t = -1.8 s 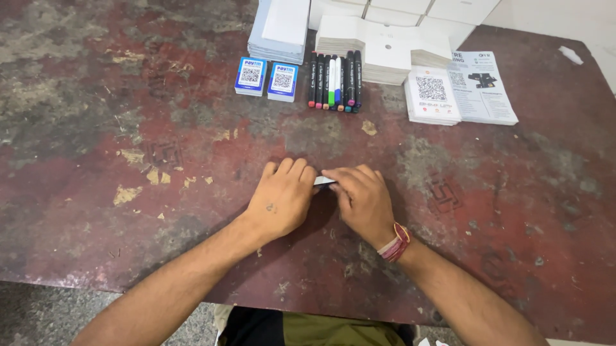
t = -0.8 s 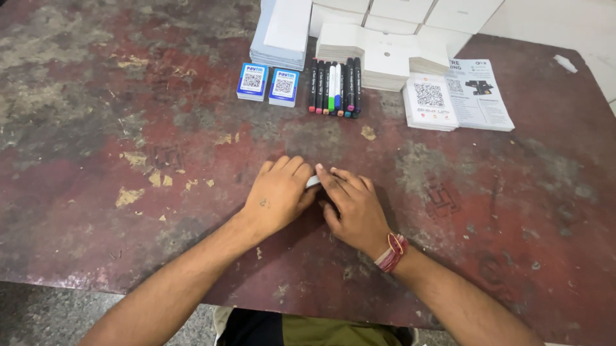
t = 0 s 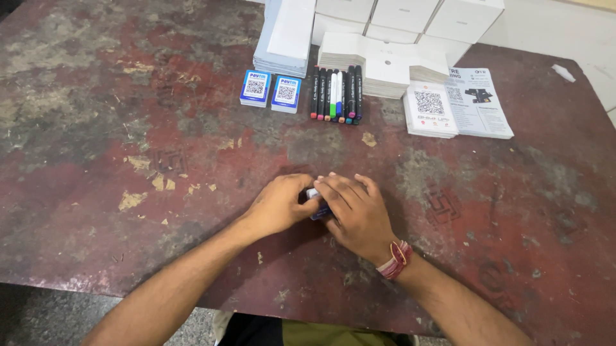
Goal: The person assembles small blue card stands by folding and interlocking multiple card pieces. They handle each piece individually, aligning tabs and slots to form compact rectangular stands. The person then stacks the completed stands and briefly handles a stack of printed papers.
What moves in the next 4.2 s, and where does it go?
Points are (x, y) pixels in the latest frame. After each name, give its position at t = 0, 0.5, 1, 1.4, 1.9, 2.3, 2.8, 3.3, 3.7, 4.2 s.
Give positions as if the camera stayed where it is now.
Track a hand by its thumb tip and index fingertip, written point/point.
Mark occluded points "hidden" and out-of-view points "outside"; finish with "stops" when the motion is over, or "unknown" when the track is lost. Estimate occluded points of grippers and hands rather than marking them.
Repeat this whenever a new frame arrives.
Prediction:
stack of small dark blue cards: (318, 203) (330, 201) (327, 200) (327, 202) (328, 202) (326, 208) (328, 186) (319, 185) stops
left hand: (315, 201)/(311, 192) (324, 200)/(328, 192) (322, 199)/(317, 188) (325, 205)/(322, 190) (324, 205)/(319, 186) (324, 215)/(322, 189) (317, 200)/(314, 181) (308, 197)/(311, 183) (314, 194)/(306, 173) (307, 193)/(303, 167)
right hand: (329, 215)/(317, 182) (325, 216)/(331, 177) (324, 217)/(323, 187) (325, 216)/(322, 188) (325, 215)/(330, 179) (342, 207)/(323, 199) (338, 187)/(334, 172) (335, 190)/(328, 173) (343, 189)/(330, 173) (341, 193)/(329, 171)

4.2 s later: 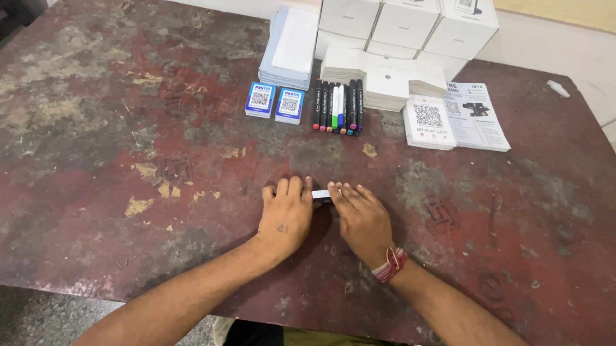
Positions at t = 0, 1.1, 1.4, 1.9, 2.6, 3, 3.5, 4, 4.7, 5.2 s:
stack of small dark blue cards: (321, 196) (323, 194) (323, 196) (325, 200) (327, 211) (322, 208) (319, 221) stops
left hand: (310, 203)/(306, 178) (316, 201)/(311, 195) (312, 200)/(311, 193) (309, 204)/(310, 198) (328, 238)/(343, 199) (325, 225)/(334, 200) (323, 230)/(327, 219) (325, 227)/(335, 212) (328, 219)/(331, 217) (318, 218)/(327, 216)
right hand: (343, 203)/(332, 182) (348, 201)/(333, 182) (344, 202)/(331, 185) (338, 205)/(331, 190) (341, 214)/(340, 193) (335, 217)/(340, 183) (325, 236)/(316, 201) (332, 232)/(324, 202) (330, 229)/(329, 196) (325, 237)/(328, 213)

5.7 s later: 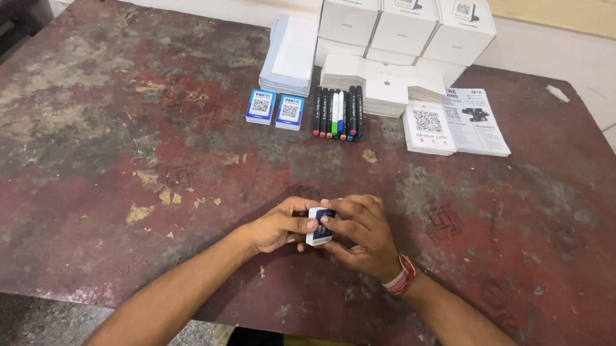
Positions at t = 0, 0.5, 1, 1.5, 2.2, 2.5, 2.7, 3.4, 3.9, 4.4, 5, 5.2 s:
stack of small dark blue cards: (321, 226) (320, 225) (319, 221) (321, 174) (291, 140) (286, 140) stops
left hand: (314, 222)/(329, 219) (313, 220)/(326, 220) (310, 215)/(326, 216) (294, 162)/(308, 164) (261, 143)/(264, 127) (264, 148)/(271, 133) (265, 150)/(273, 135) (264, 155)/(275, 142) stops
right hand: (322, 244)/(323, 220) (321, 245)/(323, 218) (319, 241)/(322, 214) (318, 197)/(322, 167) (290, 157)/(289, 134) (285, 156)/(283, 134) (285, 157)/(284, 134) (284, 158)/(284, 136) (286, 158)/(285, 137) stops

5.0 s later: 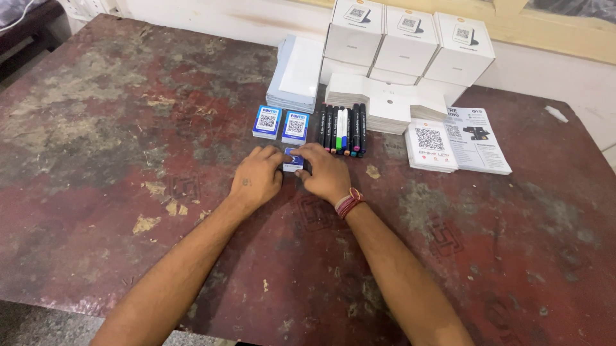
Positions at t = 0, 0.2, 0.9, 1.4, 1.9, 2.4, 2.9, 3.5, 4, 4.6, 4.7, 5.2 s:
left hand: (276, 172)/(288, 159) (275, 173)/(287, 159) (270, 167)/(274, 144) (274, 172)/(275, 132) (273, 171)/(276, 133) (279, 171)/(285, 134) (351, 199)/(373, 171) (423, 180)/(434, 160) (422, 181)/(428, 160) stops
right hand: (298, 174)/(293, 153) (297, 174)/(293, 153) (306, 164)/(305, 146) (313, 163)/(311, 143) (313, 162)/(310, 145) (339, 159)/(333, 145) (477, 177)/(486, 161) (477, 182)/(487, 161) (478, 174)/(470, 172) (498, 162)/(474, 168) (498, 161)/(476, 168) (479, 157)/(468, 166)

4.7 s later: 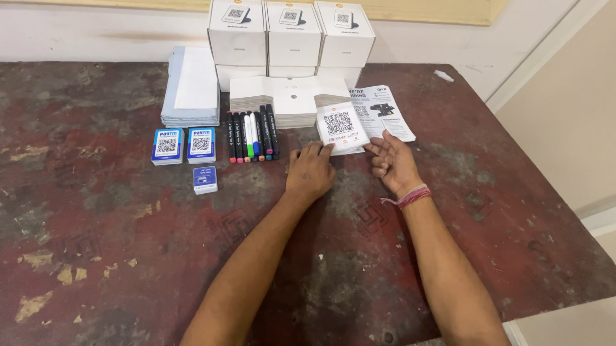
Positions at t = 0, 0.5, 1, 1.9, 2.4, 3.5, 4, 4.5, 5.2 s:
stack of white QR code cards: (341, 128) (343, 128) (342, 124) (324, 186) (315, 192) (336, 180) (327, 182) (328, 183) (329, 163)
left hand: (329, 166)/(330, 145) (330, 167)/(330, 144) (330, 166)/(329, 143) (305, 188)/(290, 166) (296, 194)/(280, 170) (325, 185)/(312, 161) (315, 187)/(301, 165) (318, 196)/(304, 167) (322, 175)/(311, 158)
right hand: (386, 132)/(372, 141) (370, 132)/(365, 142) (362, 128)/(360, 136) (350, 192)/(354, 172) (333, 195)/(356, 153) (338, 193)/(343, 166) (329, 200)/(335, 170) (329, 200)/(337, 171) (342, 190)/(340, 179)

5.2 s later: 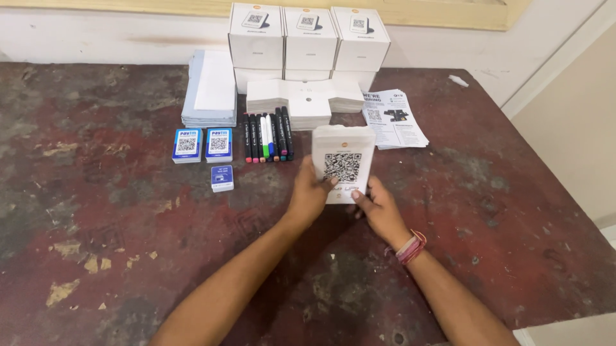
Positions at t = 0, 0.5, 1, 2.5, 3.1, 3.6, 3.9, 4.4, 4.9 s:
stack of white QR code cards: (343, 166) (370, 150) (357, 132) stops
stack of printed hiring flyers: (395, 119) (395, 119) (395, 119) (395, 119) (395, 121) (399, 120) (411, 107) (390, 164) (311, 201)
left hand: (335, 177)/(326, 160) (356, 171)/(346, 145) (352, 147)/(335, 136) (348, 162)/(345, 146) (351, 163)/(347, 149) (353, 161)/(349, 148) (356, 161)/(350, 146) (328, 148)/(325, 138) (274, 217)/(266, 194)
right hand: (355, 192)/(354, 182) (380, 174)/(375, 170) (376, 148)/(384, 144) (382, 138)/(383, 142) (403, 145)/(421, 142) (405, 141)/(415, 134) (428, 126)/(434, 115) (437, 171)/(435, 152) (346, 201)/(359, 182)

